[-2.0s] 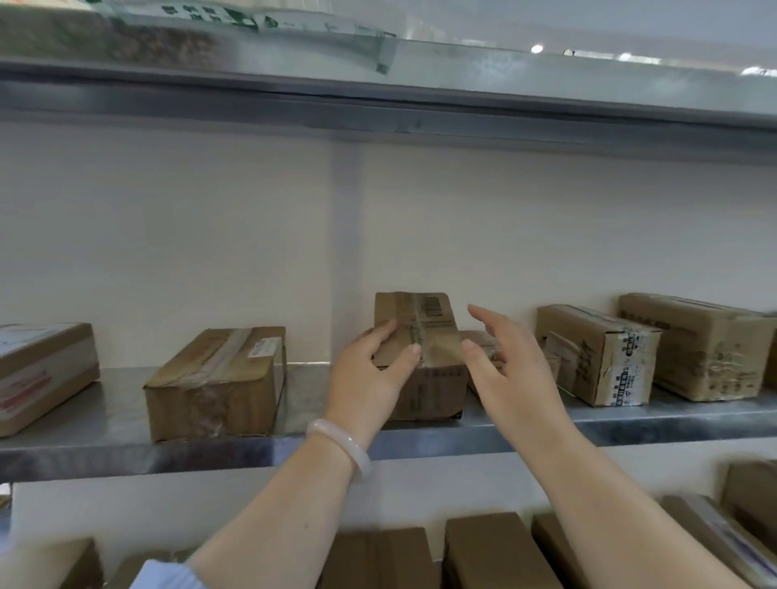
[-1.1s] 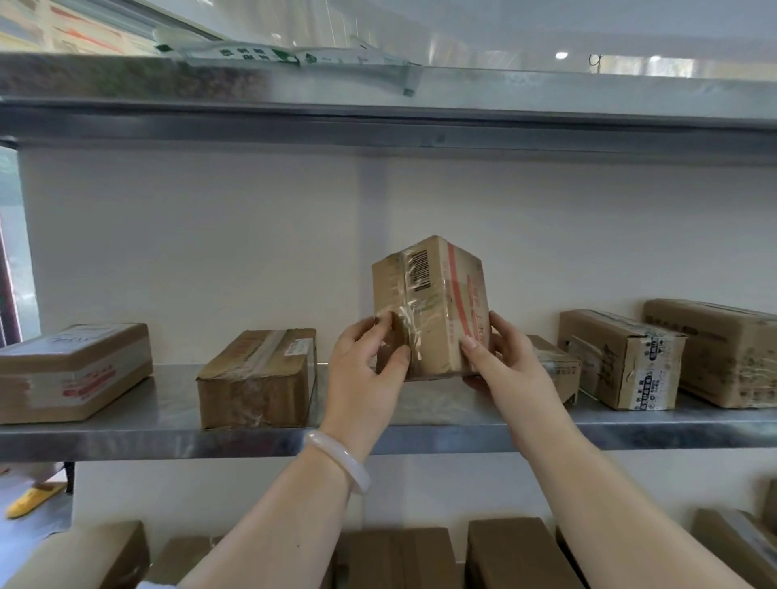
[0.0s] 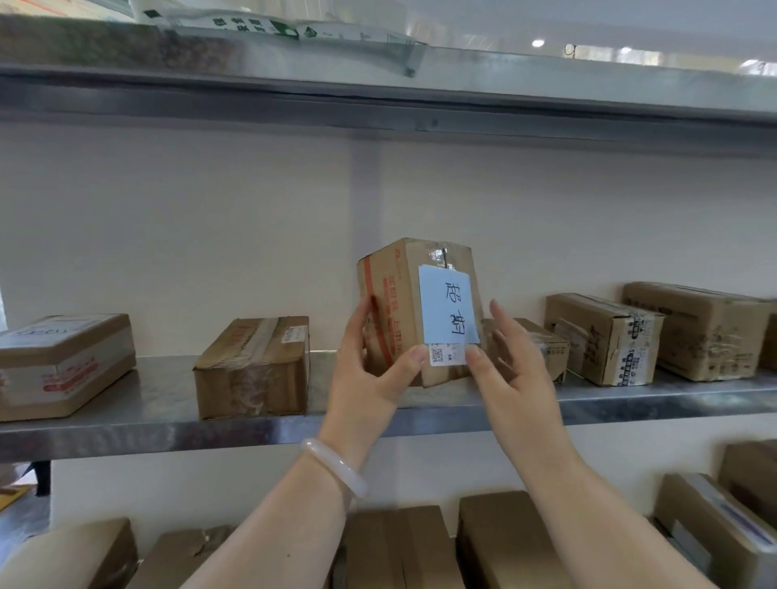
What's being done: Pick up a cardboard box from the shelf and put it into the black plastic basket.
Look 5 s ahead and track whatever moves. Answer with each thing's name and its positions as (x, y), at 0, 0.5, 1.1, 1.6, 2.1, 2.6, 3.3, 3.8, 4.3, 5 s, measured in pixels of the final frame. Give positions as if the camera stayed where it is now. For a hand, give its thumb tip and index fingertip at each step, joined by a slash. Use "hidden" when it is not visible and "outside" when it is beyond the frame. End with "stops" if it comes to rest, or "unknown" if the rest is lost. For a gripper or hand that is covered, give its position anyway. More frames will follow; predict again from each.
cardboard box with red print and blue note: (420, 311) (619, 367) hidden hidden hidden hidden hidden hidden hidden hidden
left hand: (440, 354)/(380, 295) (614, 411)/(560, 336) unknown
right hand: (466, 347)/(486, 300) (641, 438)/(700, 368) unknown

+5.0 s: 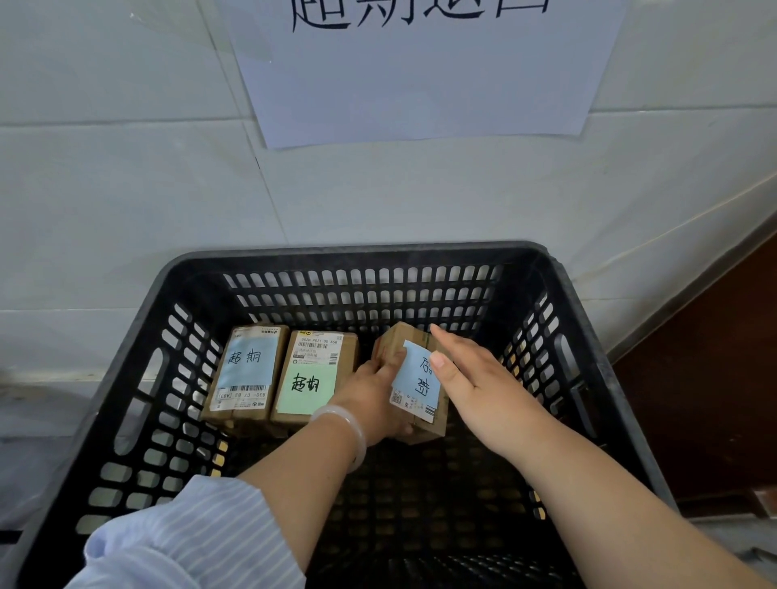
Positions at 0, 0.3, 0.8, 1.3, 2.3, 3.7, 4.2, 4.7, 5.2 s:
cardboard box with red print and blue note: (412, 381) (410, 380) (403, 384) (400, 384) (391, 431) hidden hidden hidden hidden
left hand: (410, 426)/(399, 343) (408, 421)/(396, 341) (395, 416)/(377, 357) (425, 431)/(433, 372) (340, 411)/(313, 324) unknown
right hand: (433, 350)/(432, 318) (434, 348)/(433, 317) (434, 348)/(433, 317) (433, 350)/(431, 317) (359, 446)/(360, 348) unknown

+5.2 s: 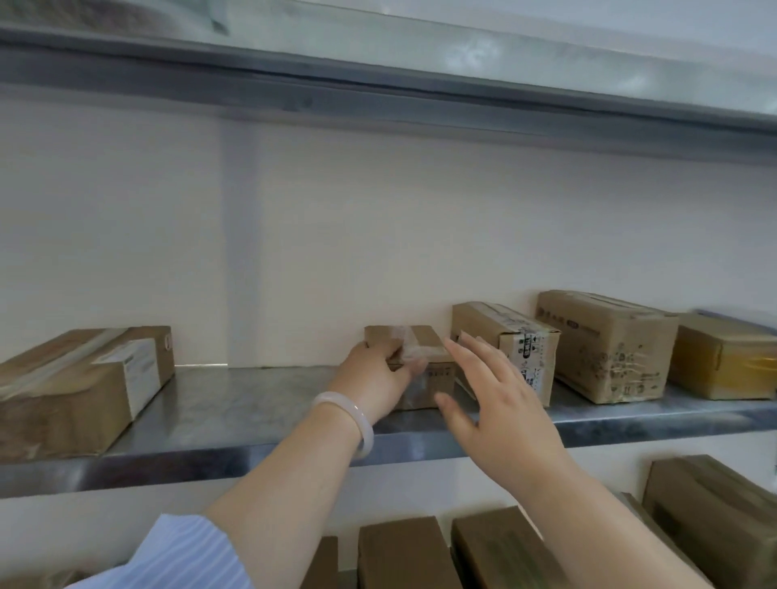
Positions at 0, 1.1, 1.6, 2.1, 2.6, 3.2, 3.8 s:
small taped cardboard box with white label: (410, 366) (365, 322) (367, 328) (355, 335) (330, 344) (321, 380) (321, 380)
left hand: (425, 358)/(403, 337) (397, 348)/(355, 293) (365, 351)/(348, 311) (338, 346)/(294, 303) (318, 359)/(290, 305) (325, 342)/(306, 322) (534, 320)/(495, 286)
right hand: (438, 392)/(444, 333) (373, 377)/(402, 303) (392, 365)/(392, 310) (376, 371)/(385, 315) (331, 381)/(350, 325) (358, 354)/(369, 301) (561, 318)/(566, 276)

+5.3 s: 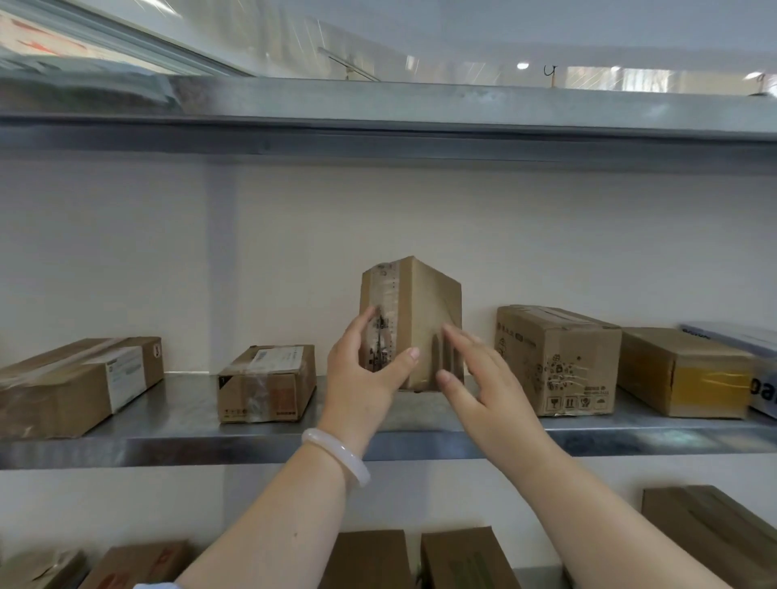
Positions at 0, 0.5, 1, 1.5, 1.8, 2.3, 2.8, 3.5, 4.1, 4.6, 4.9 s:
cardboard box with printed tape and green note: (412, 323) (422, 319) (414, 328) (527, 353) (606, 405) hidden hidden hidden hidden hidden hidden
left hand: (418, 350)/(381, 302) (385, 338)/(373, 308) (434, 366)/(374, 304) (514, 383)/(493, 333) (609, 456)/(558, 352) unknown
right hand: (438, 371)/(441, 320) (441, 354)/(451, 319) (439, 382)/(450, 329) (546, 410)/(574, 349) (621, 481)/(664, 403) unknown

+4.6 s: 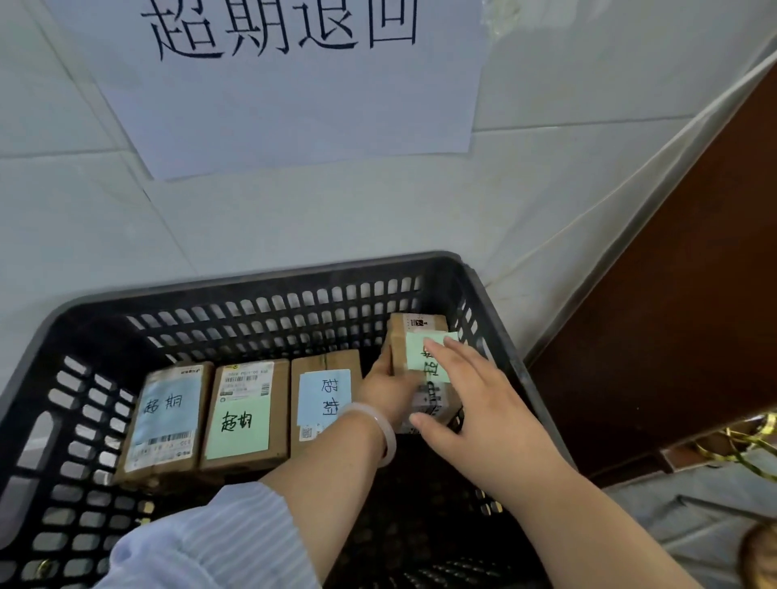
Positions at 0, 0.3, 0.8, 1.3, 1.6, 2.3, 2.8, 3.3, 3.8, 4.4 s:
cardboard box with printed tape and green note: (422, 369) (425, 391) (433, 391) hidden hidden hidden hidden hidden hidden hidden
left hand: (424, 371)/(397, 339) (407, 372)/(392, 338) (333, 411)/(313, 343) unknown
right hand: (411, 415)/(426, 331) (413, 419)/(424, 333) (339, 472)/(348, 358) unknown

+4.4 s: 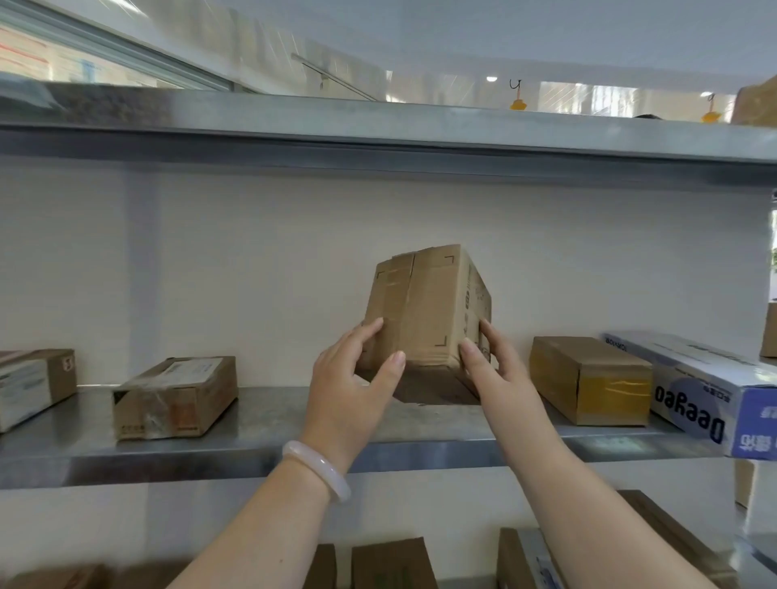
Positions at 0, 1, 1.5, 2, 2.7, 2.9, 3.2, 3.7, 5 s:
larger cardboard box with black drawings and numbered label: (426, 324) (398, 320) (405, 324) (394, 363) (373, 371) stops
cardboard box with yellow tape: (590, 379) (590, 379) (590, 379) (590, 379) (590, 379) (590, 379) (596, 380) (601, 363) (575, 346)
left hand: (404, 353)/(388, 318) (416, 357)/(355, 302) (390, 342)/(365, 314) (380, 341)/(374, 320) (496, 317)/(484, 284) (578, 344)/(557, 316) (599, 343)/(571, 336) (581, 344)/(562, 326) (563, 363)/(527, 326)
right hand: (461, 336)/(476, 313) (406, 378)/(425, 323) (422, 360)/(442, 315) (401, 344)/(414, 321) (511, 323)/(517, 292) (594, 337)/(598, 303) (665, 353)/(669, 316) (650, 353)/(650, 321) (628, 374)/(624, 339)

